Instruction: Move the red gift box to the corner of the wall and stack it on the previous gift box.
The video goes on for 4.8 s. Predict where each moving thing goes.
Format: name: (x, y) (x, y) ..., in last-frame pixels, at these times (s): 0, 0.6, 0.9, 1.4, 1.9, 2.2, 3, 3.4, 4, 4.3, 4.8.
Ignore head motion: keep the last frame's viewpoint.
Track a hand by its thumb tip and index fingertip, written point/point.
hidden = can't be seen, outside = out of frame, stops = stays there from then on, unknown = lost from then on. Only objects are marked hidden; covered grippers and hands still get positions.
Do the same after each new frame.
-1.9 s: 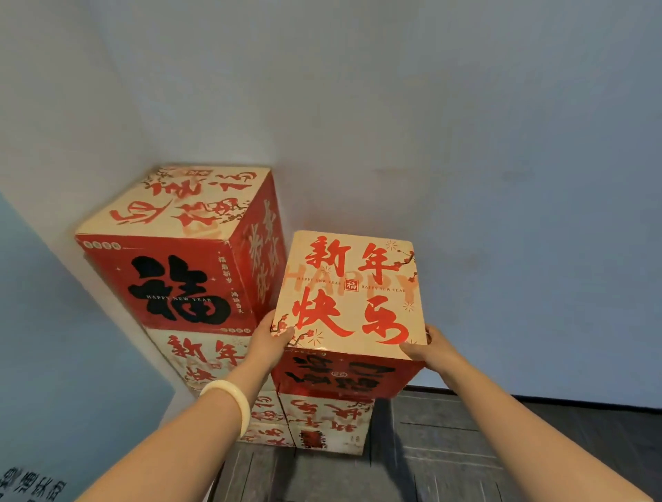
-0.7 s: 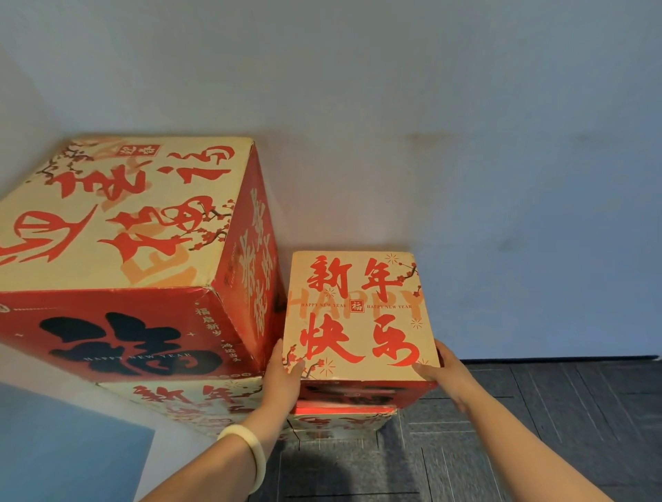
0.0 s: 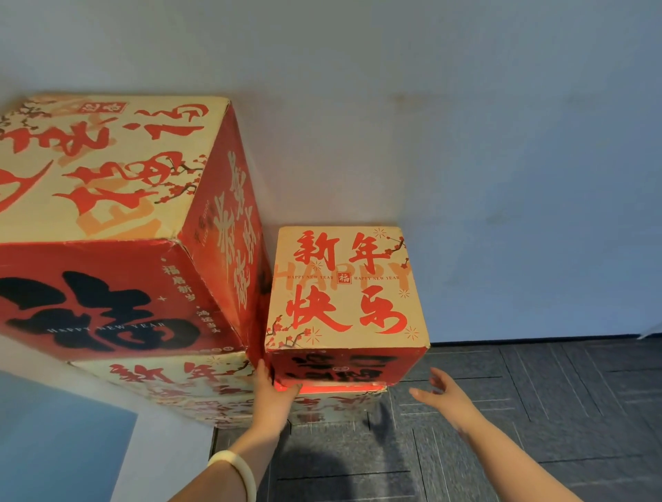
red and beige gift box: (346, 302) (345, 320) (343, 322) (331, 324) (332, 326) (331, 327) (332, 327) (331, 327) (330, 333) stops
left hand: (301, 386)/(261, 357) (294, 412)/(280, 380) (296, 406)/(284, 374) (293, 410)/(276, 379) (289, 414)/(272, 386) (290, 413)/(272, 385) (288, 417)/(269, 390) (284, 426)/(266, 400) (297, 452)/(281, 422) (305, 452)/(292, 426) (348, 495)/(341, 459)
right hand: (408, 391)/(427, 368) (381, 400)/(400, 373) (376, 398)/(391, 375) (368, 401)/(382, 376) (369, 402)/(382, 376) (369, 402)/(383, 378) (369, 403)/(384, 381) (370, 406)/(386, 380) (385, 433)/(400, 408) (396, 454)/(403, 436) outside

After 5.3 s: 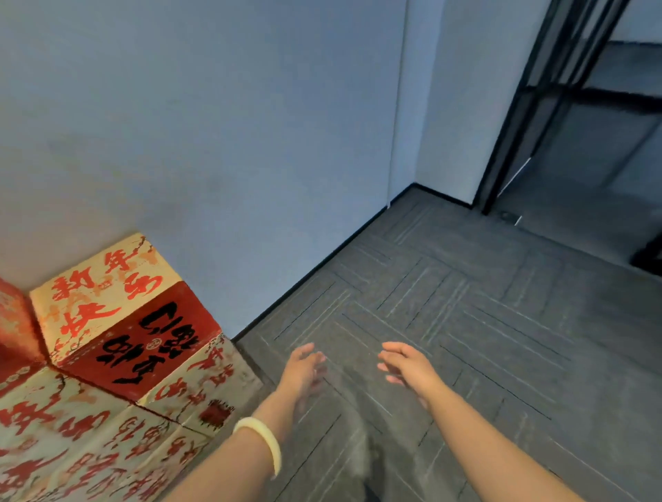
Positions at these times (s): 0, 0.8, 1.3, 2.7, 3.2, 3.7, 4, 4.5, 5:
left hand: (322, 358)/(316, 347) outside outside outside outside outside outside outside unknown
right hand: (382, 355)/(381, 347) outside outside unknown

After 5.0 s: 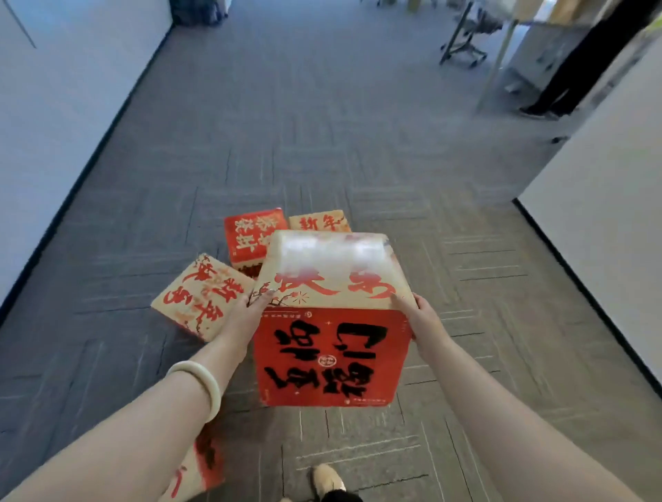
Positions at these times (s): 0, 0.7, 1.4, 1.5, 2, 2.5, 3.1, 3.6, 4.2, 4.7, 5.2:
red and beige gift box: (330, 316) outside hidden hidden hidden hidden hidden hidden hidden hidden hidden
left hand: (273, 288)/(267, 294) outside unknown

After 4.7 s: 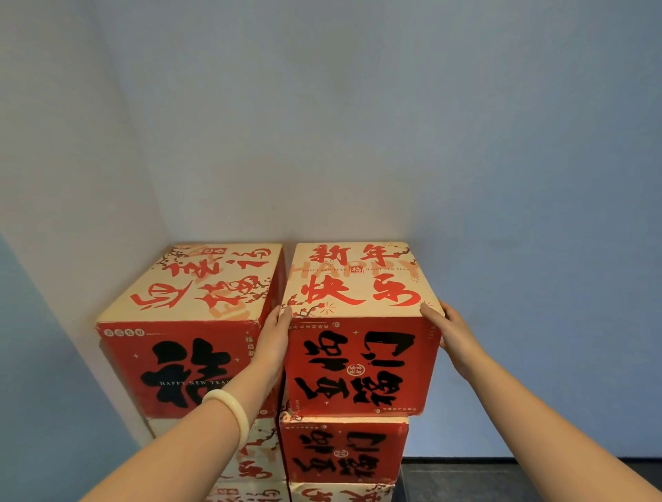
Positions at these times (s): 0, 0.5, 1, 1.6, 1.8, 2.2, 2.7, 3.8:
left hand: (290, 301)/(290, 303) (310, 417)/(286, 386) (297, 438)/(287, 401) (291, 437)/(277, 402) (292, 438)/(276, 402) (289, 443)/(274, 408) (290, 446)/(275, 412) (293, 448)/(283, 418)
right hand: (420, 303)/(424, 301) (402, 403)/(430, 383) (400, 421)/(412, 404) (395, 420)/(405, 405) (394, 421)/(403, 405) (394, 427)/(404, 409) (394, 429)/(404, 410) (392, 440)/(395, 418)

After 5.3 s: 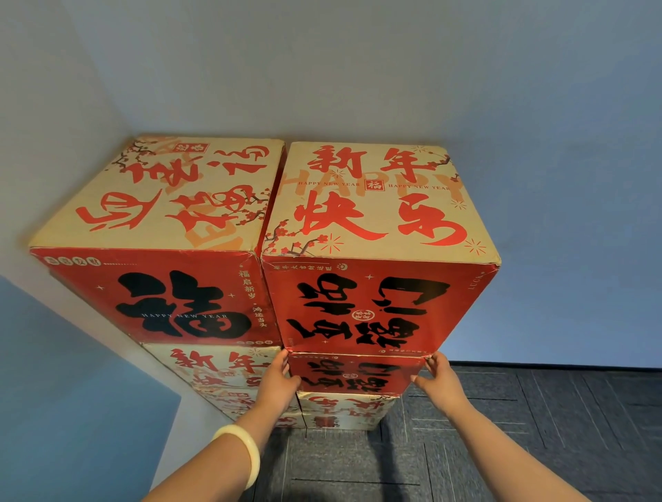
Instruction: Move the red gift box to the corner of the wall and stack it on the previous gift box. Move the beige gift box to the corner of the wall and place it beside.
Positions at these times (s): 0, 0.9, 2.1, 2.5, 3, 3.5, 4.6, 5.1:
red and beige gift box: (373, 248) (376, 246) (341, 246) stops
left hand: (295, 381)/(286, 349) (287, 381)/(276, 353) (387, 389)/(385, 358) outside unknown
right hand: (411, 379)/(423, 353) (413, 376)/(428, 348) (502, 445)/(516, 413) outside unknown

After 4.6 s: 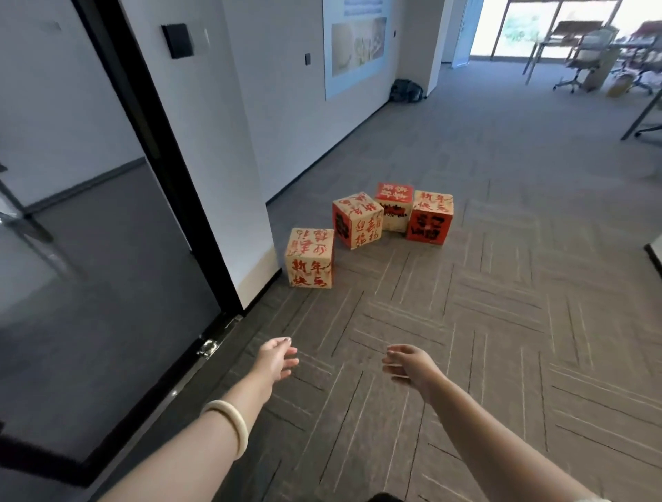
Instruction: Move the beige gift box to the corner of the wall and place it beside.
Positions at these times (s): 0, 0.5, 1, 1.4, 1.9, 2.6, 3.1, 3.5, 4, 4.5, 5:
beige gift box with red lettering: (310, 257) (310, 257) (310, 257) (310, 257) (315, 257) (336, 209) (380, 200) (431, 233) (519, 347) outside outside
left hand: (288, 340)/(292, 340) (295, 245)/(295, 249) (290, 212)/(286, 216) (292, 212)/(287, 217) (297, 247)/(290, 254) (317, 189)/(314, 193) (358, 167)/(357, 171) (412, 187)/(417, 191) (520, 271)/(530, 279) outside outside
right hand: (389, 353)/(386, 352) (371, 257)/(369, 257) (350, 226)/(349, 228) (331, 223)/(332, 227) (324, 255)/(331, 259) (351, 196)/(356, 202) (385, 189)/(390, 197) (433, 227)/(438, 237) (526, 365)/(530, 386) outside outside

